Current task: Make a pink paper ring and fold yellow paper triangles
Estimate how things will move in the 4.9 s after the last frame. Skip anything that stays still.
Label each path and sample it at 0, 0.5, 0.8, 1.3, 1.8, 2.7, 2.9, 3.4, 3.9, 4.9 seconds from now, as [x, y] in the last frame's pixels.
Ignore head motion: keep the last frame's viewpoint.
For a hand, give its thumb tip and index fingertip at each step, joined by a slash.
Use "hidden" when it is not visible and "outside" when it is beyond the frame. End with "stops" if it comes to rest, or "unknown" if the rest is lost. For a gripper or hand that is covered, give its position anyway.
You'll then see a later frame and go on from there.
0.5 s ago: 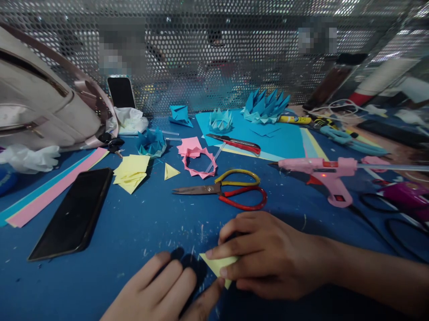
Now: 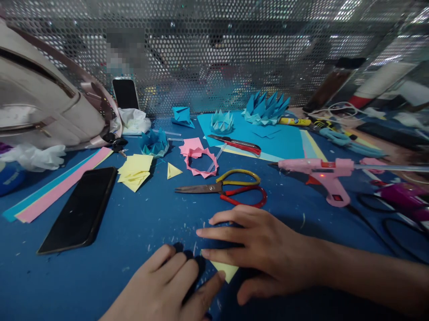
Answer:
yellow folded paper triangle: [225, 269] [223, 267] [225, 267] [232, 272] [245, 296] [211, 235] [213, 238] [209, 233] [170, 216] [147, 237]
scissors with red and yellow handles: [225, 188] [225, 188] [225, 188] [225, 188] [225, 188] [225, 188] [225, 188] [225, 188] [233, 201] [267, 289]
left hand: [217, 307]/[220, 275] [209, 309]/[224, 279] [207, 313]/[228, 285] [222, 264]/[220, 262] [223, 309]/[225, 317] [214, 235]/[211, 256] [217, 239]/[212, 258] [233, 241]/[208, 281] [188, 219]/[183, 250] unknown
right hand: [230, 296]/[205, 256] [241, 292]/[213, 251] [268, 285]/[241, 253] [251, 252]/[250, 254] outside/[264, 319] [227, 258]/[237, 267] [225, 263]/[238, 272] [225, 245]/[229, 241] [248, 211]/[253, 208] unknown

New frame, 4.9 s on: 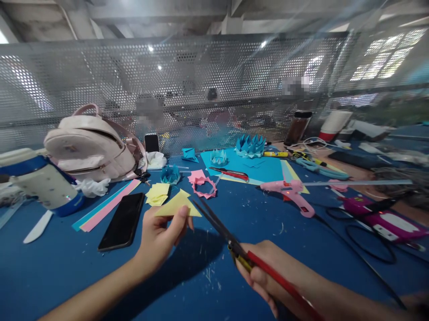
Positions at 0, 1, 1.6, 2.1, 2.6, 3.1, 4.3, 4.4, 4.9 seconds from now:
yellow folded paper triangle: [180, 207] [185, 210] [183, 210] [185, 211] [186, 210] [186, 210] [187, 211] [190, 214] [193, 217]
left hand: [187, 203]/[190, 230] [194, 208]/[196, 235] [194, 207]/[194, 237] [195, 208]/[195, 240] [196, 207]/[196, 239] [197, 206]/[197, 239] [202, 208]/[199, 242] [203, 212]/[202, 246] [206, 215]/[204, 249]
right hand: [244, 275]/[250, 286] [232, 276]/[245, 282] [234, 284]/[248, 287] [233, 283]/[251, 287] [230, 281]/[248, 287] [225, 279]/[243, 283] [228, 298]/[236, 281] [226, 296]/[233, 281] [217, 284]/[225, 282]

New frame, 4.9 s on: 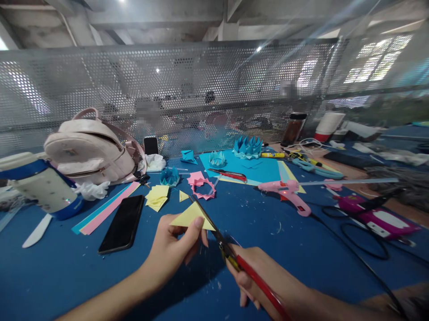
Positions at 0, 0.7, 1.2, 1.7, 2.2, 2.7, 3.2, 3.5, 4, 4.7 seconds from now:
yellow folded paper triangle: [192, 217] [199, 226] [199, 218] [188, 206] [200, 218] [202, 226] [204, 221] [204, 220] [204, 218] [210, 247]
scissors with red and yellow handles: [229, 251] [231, 252] [247, 222] [252, 214] stops
left hand: [205, 214]/[204, 248] [213, 222]/[209, 259] [211, 217]/[216, 240] [202, 205]/[205, 219] [214, 228]/[205, 206] [211, 233]/[209, 200] [210, 229]/[204, 198] [209, 227]/[204, 203] [206, 219]/[204, 208] [200, 250]/[206, 249]
right hand: [217, 280]/[224, 281] [232, 282]/[228, 277] [238, 229]/[254, 245] [259, 219]/[262, 214] [204, 220]/[208, 223] [203, 223]/[212, 228] [205, 225]/[214, 228] [206, 225]/[213, 227] [210, 215]/[219, 219] [213, 238]/[211, 242]

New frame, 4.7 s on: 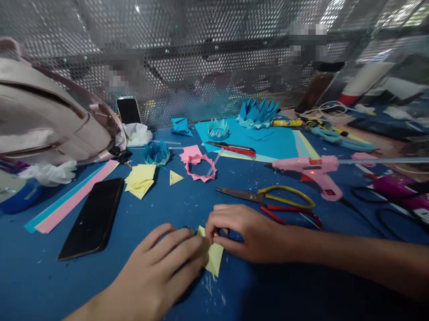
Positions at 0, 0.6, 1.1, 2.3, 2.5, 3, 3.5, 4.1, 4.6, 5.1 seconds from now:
yellow folded paper triangle: [212, 253] [207, 248] [204, 246] [206, 253] [206, 253] [207, 254] [204, 251] [204, 250] [206, 255] [205, 250]
left hand: [198, 263]/[207, 257] [200, 269]/[214, 264] [197, 275]/[217, 264] [199, 278]/[219, 272] [200, 276]/[219, 271] [199, 280]/[218, 276] [199, 274]/[218, 266] [199, 281]/[217, 268] [207, 285]/[221, 283] [203, 283]/[220, 271]
right hand: [216, 237]/[213, 244] [207, 249]/[211, 244] [205, 245]/[207, 243] [202, 242]/[206, 242] stops

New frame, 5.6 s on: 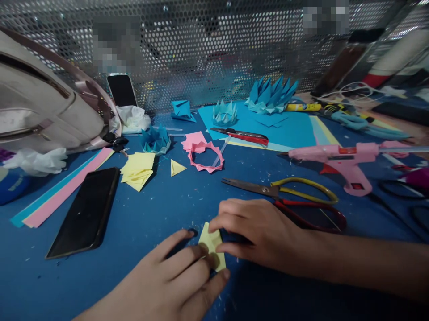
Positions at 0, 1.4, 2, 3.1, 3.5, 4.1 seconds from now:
yellow folded paper triangle: [212, 247] [213, 247] [213, 244] [214, 248] [214, 249] [218, 258]
left hand: [214, 287]/[232, 270] [209, 302]/[233, 275] [206, 301]/[229, 268] [209, 309]/[233, 275] [190, 302]/[232, 280] [209, 287]/[221, 270]
right hand: [217, 244]/[213, 231] [214, 236]/[218, 232] [243, 273]/[229, 259] [229, 243]/[219, 240] [235, 245]/[223, 244] [234, 276]/[224, 260]

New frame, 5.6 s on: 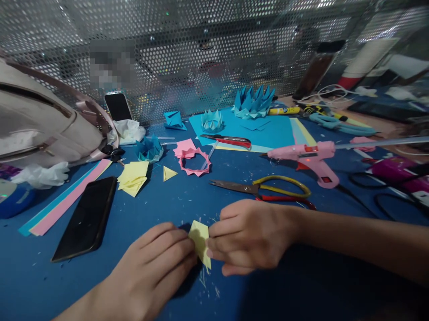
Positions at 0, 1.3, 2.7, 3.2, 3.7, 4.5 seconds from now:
left hand: [186, 266]/[201, 259] [186, 282]/[206, 260] [185, 287]/[207, 261] [187, 293]/[206, 260] [188, 289]/[207, 257] [183, 278]/[205, 260]
right hand: [218, 276]/[211, 252] [203, 241]/[197, 231] [203, 227]/[197, 226] [205, 231]/[202, 233] [207, 256]/[205, 259] [212, 276]/[212, 269]

